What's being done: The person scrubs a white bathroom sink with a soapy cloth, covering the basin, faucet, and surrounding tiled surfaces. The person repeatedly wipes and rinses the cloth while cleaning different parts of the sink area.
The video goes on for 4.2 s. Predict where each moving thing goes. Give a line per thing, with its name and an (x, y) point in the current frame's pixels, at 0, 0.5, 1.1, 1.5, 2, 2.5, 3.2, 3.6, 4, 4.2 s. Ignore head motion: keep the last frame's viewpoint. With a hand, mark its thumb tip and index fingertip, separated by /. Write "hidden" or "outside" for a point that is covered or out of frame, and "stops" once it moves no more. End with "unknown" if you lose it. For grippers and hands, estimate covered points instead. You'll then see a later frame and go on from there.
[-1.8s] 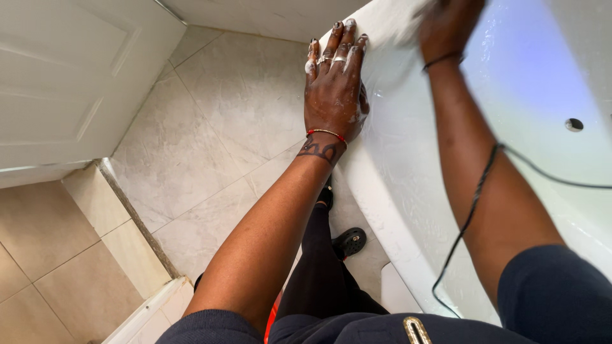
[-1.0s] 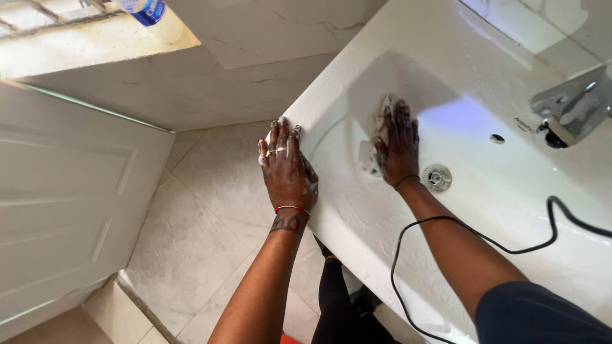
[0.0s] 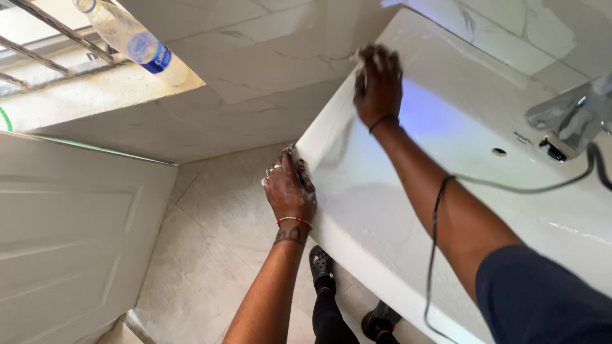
soapy white-grey cloth: (367, 57) (444, 7) (432, 47) (514, 38) (529, 56) (396, 38) (415, 37) (364, 86) (439, 12) (411, 35)
left hand: (299, 164)/(289, 143) (350, 157)/(355, 124) (376, 150)/(374, 106) (398, 125)/(387, 73) (395, 117)/(383, 66) (399, 118)/(386, 70) (383, 131)/(383, 84) (357, 177)/(345, 136) (355, 182)/(343, 133) (357, 177)/(342, 127)
right hand: (356, 76)/(355, 55) (430, 34)/(430, 12) (434, 44)/(422, 19) (487, 58)/(501, 34) (523, 74)/(523, 42) (397, 57)/(386, 38) (400, 56)/(404, 34) (344, 127)/(343, 102) (423, 29)/(435, 5) (389, 69)/(399, 39)

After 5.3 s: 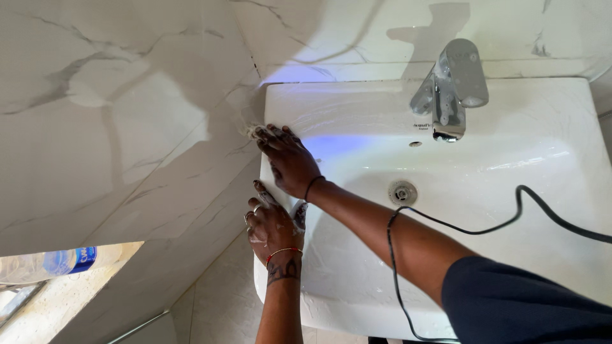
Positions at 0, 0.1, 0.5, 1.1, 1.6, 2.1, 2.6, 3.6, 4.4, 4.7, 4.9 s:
soapy white-grey cloth: (262, 134) (279, 128) (310, 98) (290, 95) (310, 89) (280, 111) (265, 161) (323, 233) (382, 199) (287, 239) (359, 257)
left hand: (302, 205)/(251, 184) (302, 204)/(251, 183) (303, 200)/(253, 181) (305, 197)/(257, 177) (307, 197)/(257, 179) (302, 195)/(261, 178) (292, 202)/(256, 185) (309, 248)/(289, 225) (313, 246)/(297, 227) (297, 243)/(275, 221) (294, 247)/(282, 225)
right hand: (281, 162)/(263, 139) (309, 152)/(288, 133) (307, 101)/(300, 92) (281, 117)/(272, 97) (311, 102)/(299, 95) (285, 133)/(274, 124) (270, 179)/(254, 168) (334, 257)/(330, 224) (381, 214)/(374, 187) (307, 271)/(291, 247) (367, 275)/(359, 261)

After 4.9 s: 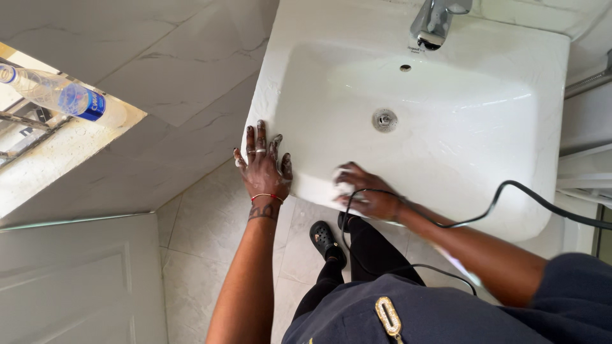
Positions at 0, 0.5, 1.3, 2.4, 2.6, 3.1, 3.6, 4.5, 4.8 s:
soapy white-grey cloth: (344, 183) (329, 170) (338, 159) (476, 182) (406, 197) (484, 188) (420, 175) (469, 159) (315, 148)
left hand: (286, 157)/(279, 135) (285, 158)/(283, 137) (339, 174)/(334, 168) (372, 196)/(364, 173) (375, 197)/(372, 179) (333, 177)/(329, 162) (331, 172)/(329, 168) (326, 174)/(325, 168) (327, 165)/(325, 144)
right hand: (347, 200)/(343, 187) (330, 183)/(318, 166) (350, 176)/(337, 152) (471, 194)/(460, 180) (412, 207)/(403, 189) (478, 201)/(466, 182) (416, 180)/(415, 170) (439, 170)/(452, 148) (317, 172)/(322, 140)

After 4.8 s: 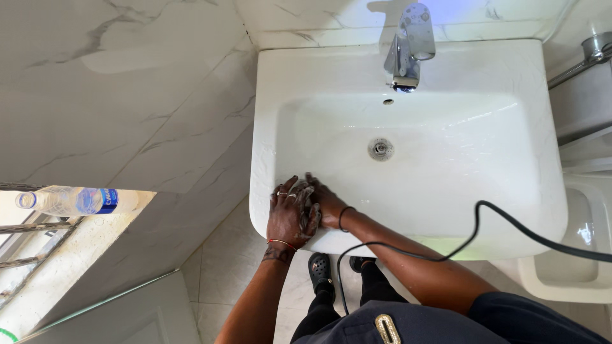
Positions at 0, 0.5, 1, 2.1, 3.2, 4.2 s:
soapy white-grey cloth: (306, 189) (423, 147) (384, 192) (338, 205) (432, 156) (364, 197)
left hand: (314, 209)/(308, 190) (313, 201)/(308, 190) (320, 201)/(295, 171) (314, 208)/(311, 204) stops
right hand: (312, 211)/(310, 180) (403, 168)/(407, 142) (384, 196)/(376, 186) (345, 213)/(341, 202) (413, 176)/(405, 153) (369, 208)/(369, 191)

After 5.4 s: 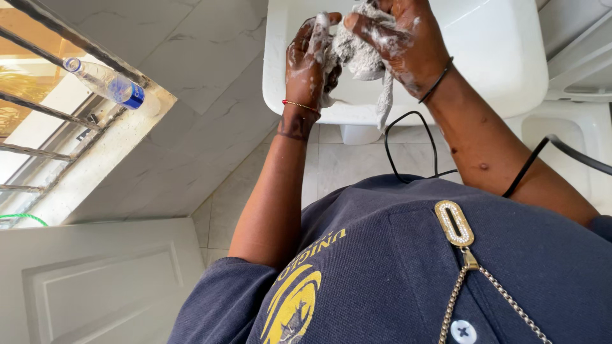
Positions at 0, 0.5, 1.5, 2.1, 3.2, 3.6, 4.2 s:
soapy white-grey cloth: (361, 50) (391, 24) (391, 57) (422, 14) (367, 130) (436, 133) (352, 127)
left hand: (325, 36)/(321, 24) (375, 30)/(372, 9) (383, 27)/(389, 11) (379, 11)/outside (345, 134)/(353, 127) (340, 113)/(334, 114) (326, 113)/(325, 108)
right hand: (355, 23)/(361, 19) (424, 3)/outside (451, 18)/(444, 33) outside (363, 126)/(371, 113) (432, 134)/(431, 114) (369, 132)/(361, 112)

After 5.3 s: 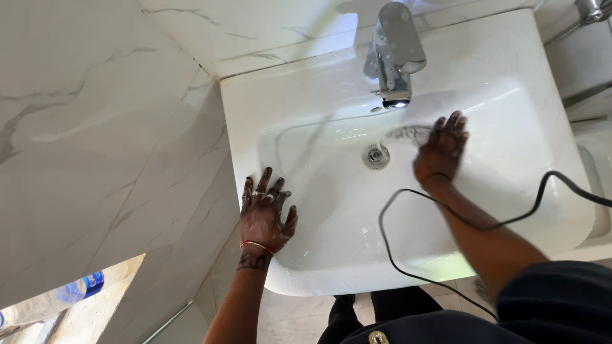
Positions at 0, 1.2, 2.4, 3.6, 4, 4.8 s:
soapy white-grey cloth: (421, 136) (251, 107) (467, 67) (414, 88) (513, 53) (450, 45)
left hand: (290, 208)/(287, 197) (285, 205)/(279, 185) (283, 193)/(283, 183) (388, 132)/(360, 75) (386, 129)/(360, 74) (387, 119)/(359, 75)
right hand: (420, 148)/(438, 119) (262, 137)/(247, 115) (465, 89)/(454, 67) (404, 105)/(409, 76) (481, 67)/(511, 45) (420, 67)/(444, 39)

